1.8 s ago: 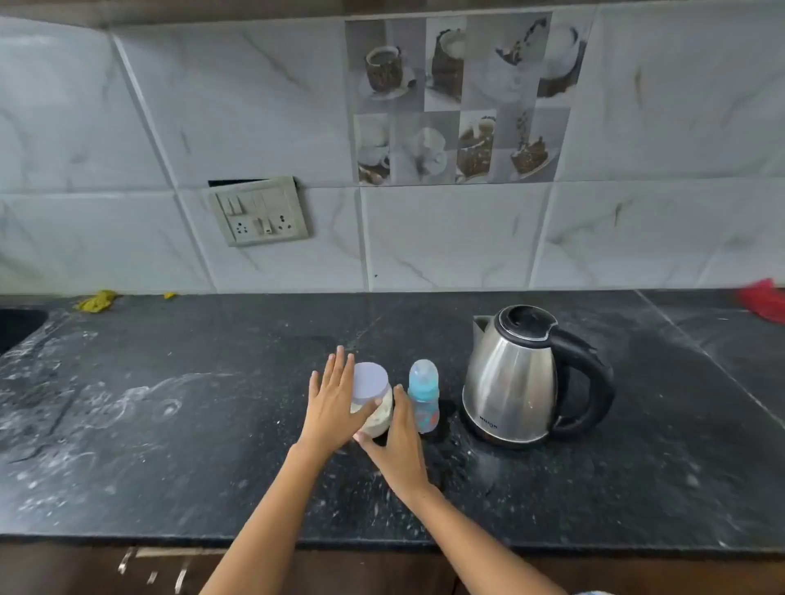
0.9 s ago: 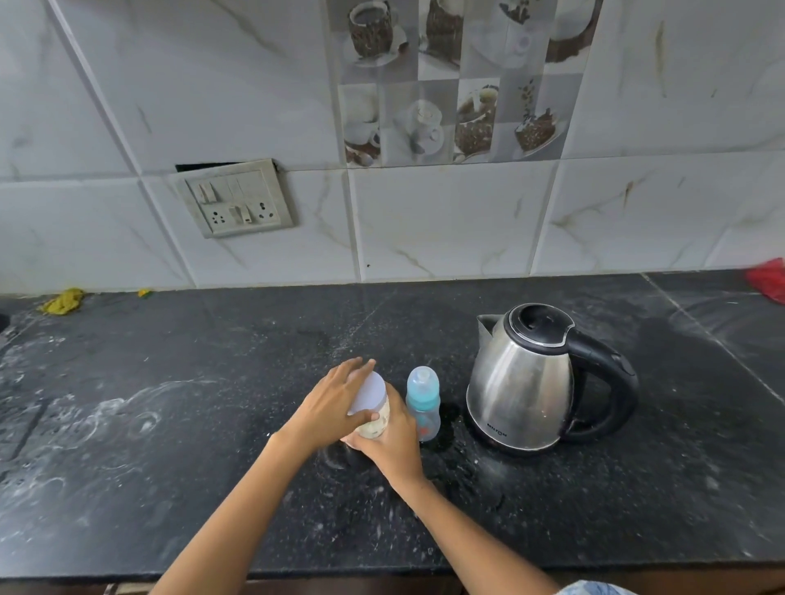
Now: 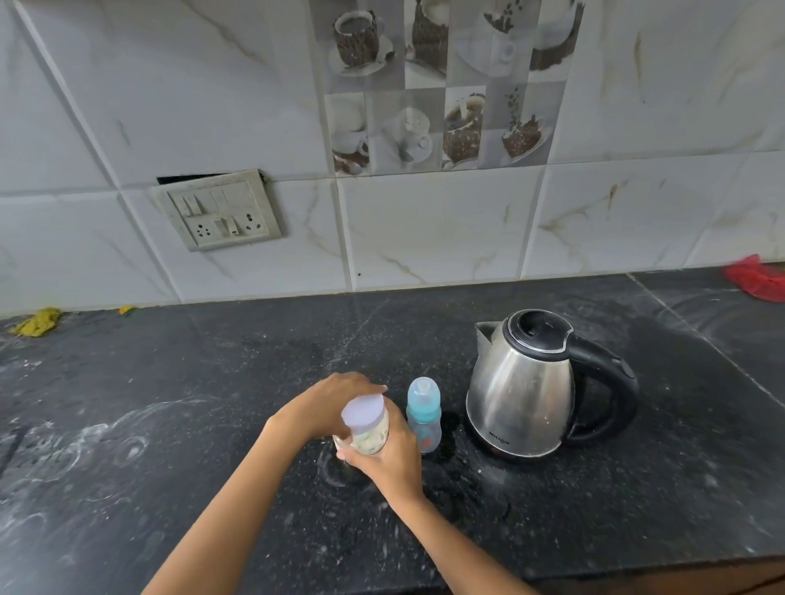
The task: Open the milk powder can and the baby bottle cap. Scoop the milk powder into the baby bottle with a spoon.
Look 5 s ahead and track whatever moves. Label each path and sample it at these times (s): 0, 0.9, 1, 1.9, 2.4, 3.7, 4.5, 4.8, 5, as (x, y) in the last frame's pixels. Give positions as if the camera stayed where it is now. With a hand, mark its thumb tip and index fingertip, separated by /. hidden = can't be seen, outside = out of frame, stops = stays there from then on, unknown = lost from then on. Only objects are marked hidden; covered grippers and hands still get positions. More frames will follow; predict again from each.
round lavender jar lid: (363, 410) (342, 515) (348, 522) stops
clear baby bottle: (426, 433) (426, 433) (426, 433) (440, 441) (446, 435) (436, 440) (429, 455) (425, 462) (425, 462)
blue bottle cap with clear dome: (423, 399) (423, 399) (423, 399) (434, 391) (433, 384) (433, 509) stops
left hand: (354, 439)/(384, 379) (369, 542)/(333, 496) (374, 548)/(345, 501) (438, 421)/(429, 367) (458, 397)/(436, 352) (413, 461)/(389, 422) (408, 460)/(368, 412) stops
right hand: (336, 452)/(374, 399) (402, 485)/(404, 460) (424, 479)/(420, 466) (427, 431)/(431, 408) (416, 430)/(451, 400) (431, 406)/(432, 393) (390, 424)/(388, 416) (414, 422)/(404, 428) (414, 433)/(403, 429)

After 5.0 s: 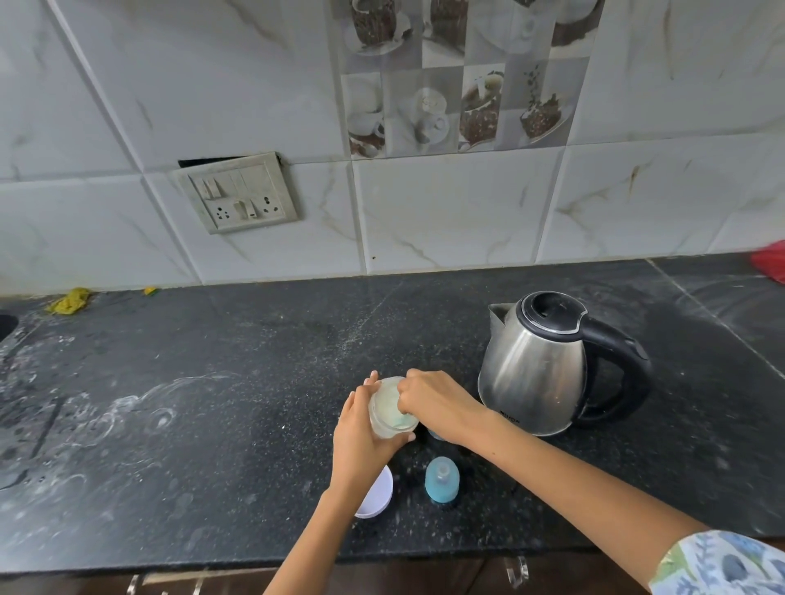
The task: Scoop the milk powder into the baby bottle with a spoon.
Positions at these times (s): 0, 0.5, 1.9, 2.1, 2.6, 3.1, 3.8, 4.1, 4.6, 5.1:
clear baby bottle: (437, 434) (437, 434) (437, 434) (448, 418) (456, 408) (464, 405) (459, 408) (453, 408) (448, 404) (451, 402)
small light blue scoop: hidden hidden (432, 380) (467, 383) (474, 391) (479, 396) (467, 392) (462, 391) (463, 377) (461, 391)
left hand: (418, 437)/(385, 388) (417, 438)/(384, 392) (420, 428)/(397, 403) (458, 436)/(433, 395) (464, 418)/(444, 386) (470, 419)/(456, 379) (473, 420)/(450, 383) (467, 423)/(445, 385) (462, 420)/(440, 383) (464, 415)/(445, 379)
right hand: (427, 409)/(416, 405) (394, 417)/(391, 411) (457, 390)/(457, 384) (489, 394)/(489, 389) (495, 400)/(494, 395) (504, 393)/(497, 394) (499, 405)/(485, 396) (486, 389)/(478, 382) (488, 387)/(482, 382) (490, 409)/(482, 398)

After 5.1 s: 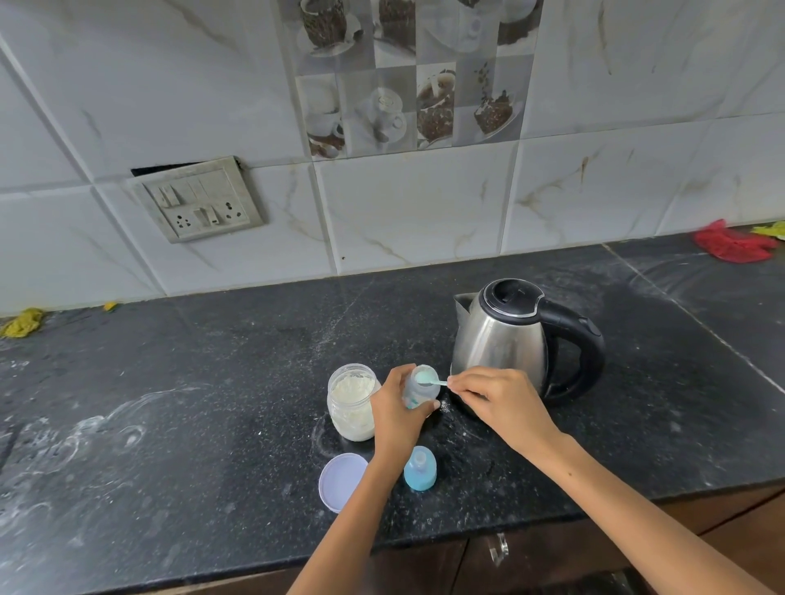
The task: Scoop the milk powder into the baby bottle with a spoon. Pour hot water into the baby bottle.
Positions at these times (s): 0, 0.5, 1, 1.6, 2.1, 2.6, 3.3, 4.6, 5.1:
clear baby bottle: (421, 390) (423, 394) (424, 403) (414, 418) (414, 418) (428, 398) (449, 389) stops
small light blue scoop: (433, 380) (434, 381) (441, 371) (360, 377) (360, 393) stops
steel electric kettle with black handle: (508, 345) (508, 345) (508, 345) (508, 345) (508, 345) (508, 345) (530, 351) (553, 364) (553, 364)
left hand: (437, 404)/(417, 370) (440, 408)/(418, 375) (428, 420)/(400, 376) (369, 438)/(362, 424) (423, 428)/(401, 393) (438, 409)/(397, 372) (442, 403)/(418, 375) (442, 406)/(436, 369) (447, 411)/(439, 372)
right hand: (460, 395)/(451, 385) (455, 385)/(449, 379) (462, 373)/(463, 370) (367, 377)/(378, 367) (445, 393)/(451, 392) (558, 331)/(576, 308) (551, 329)/(560, 291) (519, 333)/(504, 301) (516, 333)/(501, 303)

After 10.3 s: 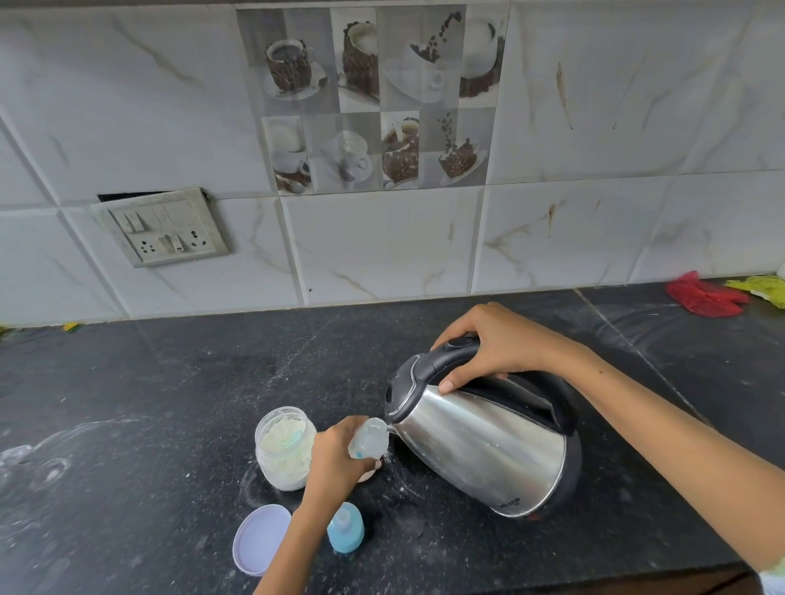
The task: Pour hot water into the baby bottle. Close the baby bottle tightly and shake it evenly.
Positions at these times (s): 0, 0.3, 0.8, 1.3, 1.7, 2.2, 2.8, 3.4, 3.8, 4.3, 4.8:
clear baby bottle: (368, 444) (371, 443) (361, 434) (358, 433) (338, 453) (289, 524) (350, 512) (343, 463) (340, 472) (334, 469) (329, 484)
blue bottle cap with clear dome: (345, 526) (345, 526) (345, 526) (345, 526) (345, 526) (341, 531) (415, 495) (373, 402) (350, 411) (358, 397) (344, 412)
steel electric kettle with black handle: (481, 431) (471, 424) (447, 407) (441, 405) stops
left hand: (380, 464)/(370, 421) (383, 457)/(366, 416) (375, 447)/(351, 411) (372, 448)/(353, 408) (350, 474)/(331, 428) (311, 544)/(286, 492) (369, 535)/(346, 482) (359, 477)/(343, 429) (365, 471)/(342, 430) (360, 476)/(334, 431) (365, 480)/(330, 438)
right hand: (435, 389)/(426, 359) (454, 378)/(444, 345) (469, 384)/(476, 342) (477, 392)/(489, 361) (428, 427)/(432, 409) (334, 558)/(334, 509) (401, 512)/(414, 473) (369, 418)/(371, 368) (339, 443)/(341, 379) (351, 429)/(355, 366) (316, 453)/(336, 385)

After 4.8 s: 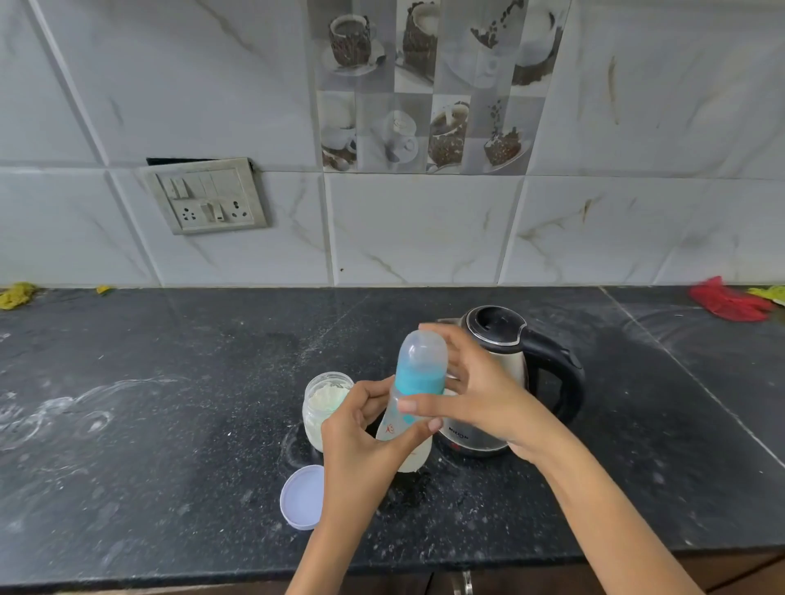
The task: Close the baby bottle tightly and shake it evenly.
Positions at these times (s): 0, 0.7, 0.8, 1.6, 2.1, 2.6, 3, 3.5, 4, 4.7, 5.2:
clear baby bottle: (407, 429) (404, 427) (400, 425) (403, 431) (410, 433) (416, 437) (415, 422) (428, 410) (432, 420) (441, 425) (461, 405)
blue bottle cap with clear dome: (421, 364) (424, 343) (428, 341) (430, 369) (427, 370) (427, 371) (417, 350) (409, 344) (419, 338) (425, 362) (499, 354)
left hand: (444, 427)/(406, 388) (424, 430)/(401, 387) (424, 432)/(398, 387) (442, 430)/(406, 388) (441, 428)/(408, 386) (445, 429)/(414, 390) (430, 404)/(410, 382) (446, 371)/(408, 336) (431, 368)/(432, 345) (443, 394)/(426, 338) (411, 449)/(417, 409)
right hand: (397, 399)/(410, 340) (430, 381)/(421, 308) (432, 377)/(424, 305) (413, 409)/(421, 352) (407, 417)/(416, 350) (420, 403)/(423, 351) (414, 438)/(417, 375) (397, 411)/(413, 365) (421, 403)/(410, 379) (418, 426)/(423, 378) (488, 391)/(482, 339)

